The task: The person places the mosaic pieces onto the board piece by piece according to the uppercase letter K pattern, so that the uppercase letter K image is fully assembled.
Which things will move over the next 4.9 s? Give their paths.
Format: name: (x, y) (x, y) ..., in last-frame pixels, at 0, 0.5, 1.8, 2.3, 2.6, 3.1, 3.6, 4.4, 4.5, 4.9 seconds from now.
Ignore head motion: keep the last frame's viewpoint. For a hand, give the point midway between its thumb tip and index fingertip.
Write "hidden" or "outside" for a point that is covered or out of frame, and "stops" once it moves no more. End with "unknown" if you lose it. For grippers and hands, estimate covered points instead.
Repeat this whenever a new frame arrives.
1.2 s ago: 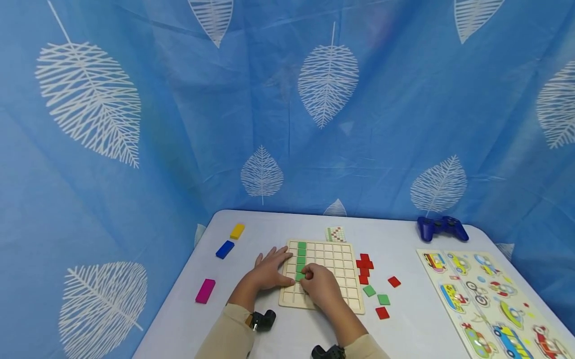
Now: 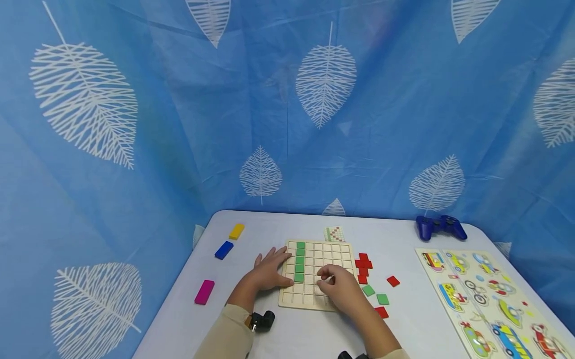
green square tile: (368, 290) hidden (370, 290) (371, 290) (367, 286) (346, 282) (322, 285) (300, 288) stops
right hand: (319, 282) (351, 286) (373, 295) (375, 294) (370, 290) (349, 287) (324, 290) (305, 294) stops

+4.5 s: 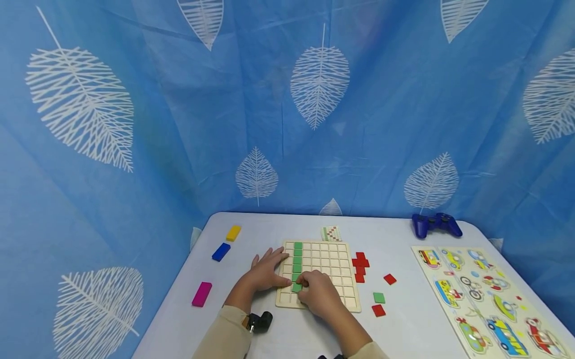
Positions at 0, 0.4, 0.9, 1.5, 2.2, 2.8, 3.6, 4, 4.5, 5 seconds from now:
green square tile: (379, 297) (379, 297) (379, 297) (379, 297) (379, 297) (380, 297) (380, 296) (378, 294) (363, 288) (331, 287)
right hand: (300, 293) (300, 289) (301, 290) (306, 285) (361, 280) (381, 298) (385, 300) (383, 298) (369, 292) (336, 291)

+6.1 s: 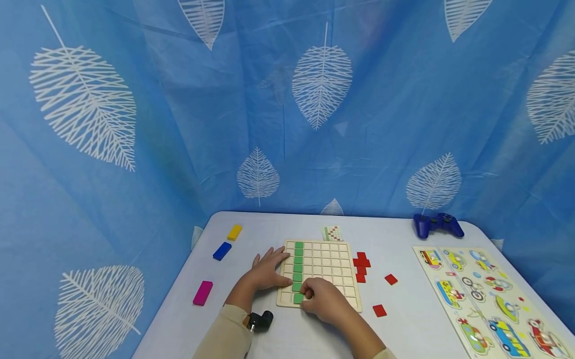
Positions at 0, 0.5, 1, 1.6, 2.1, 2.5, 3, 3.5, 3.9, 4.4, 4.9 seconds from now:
right hand: (304, 304) (303, 304) (302, 305) (302, 301) (301, 295) (306, 287) (353, 265) (367, 265) (372, 266) stops

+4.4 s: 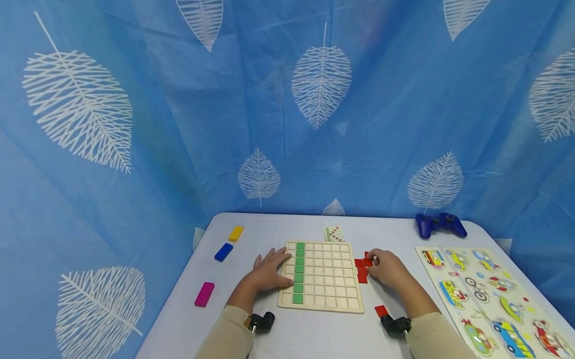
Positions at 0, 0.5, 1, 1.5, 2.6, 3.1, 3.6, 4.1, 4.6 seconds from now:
red square tile: (368, 262) (371, 263) (372, 259) (343, 258) (308, 267) stops
right hand: (371, 266) (375, 269) (373, 267) (344, 263) (309, 273) (308, 273) (309, 272) (313, 266) (352, 253)

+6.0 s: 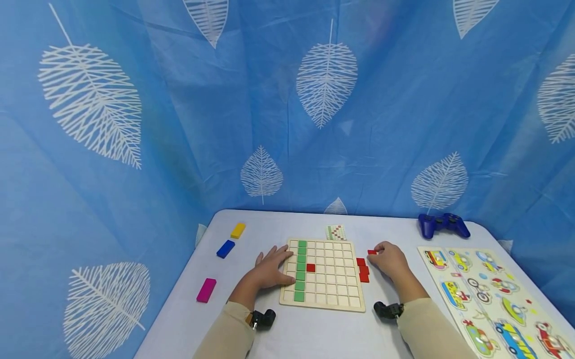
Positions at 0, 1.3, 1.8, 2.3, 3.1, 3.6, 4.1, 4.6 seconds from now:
red square tile: (372, 252) (327, 250) (320, 257) stops
right hand: (375, 257) (328, 252) (321, 261) (322, 260) (322, 259) (353, 251) (366, 263) (372, 265)

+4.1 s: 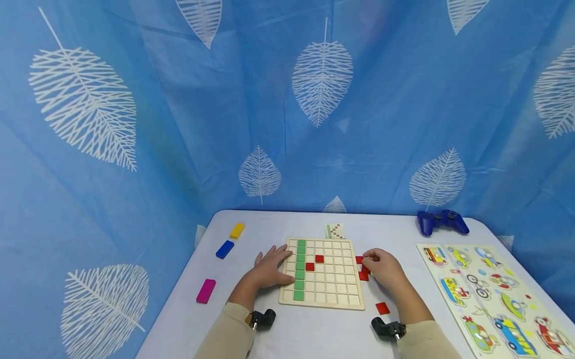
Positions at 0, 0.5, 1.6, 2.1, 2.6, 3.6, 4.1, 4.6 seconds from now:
red square tile: (366, 268) (370, 266) (369, 262) (349, 253) (332, 248) (328, 251) stops
right hand: (366, 261) (371, 263) (372, 268) (351, 256) (334, 251) stops

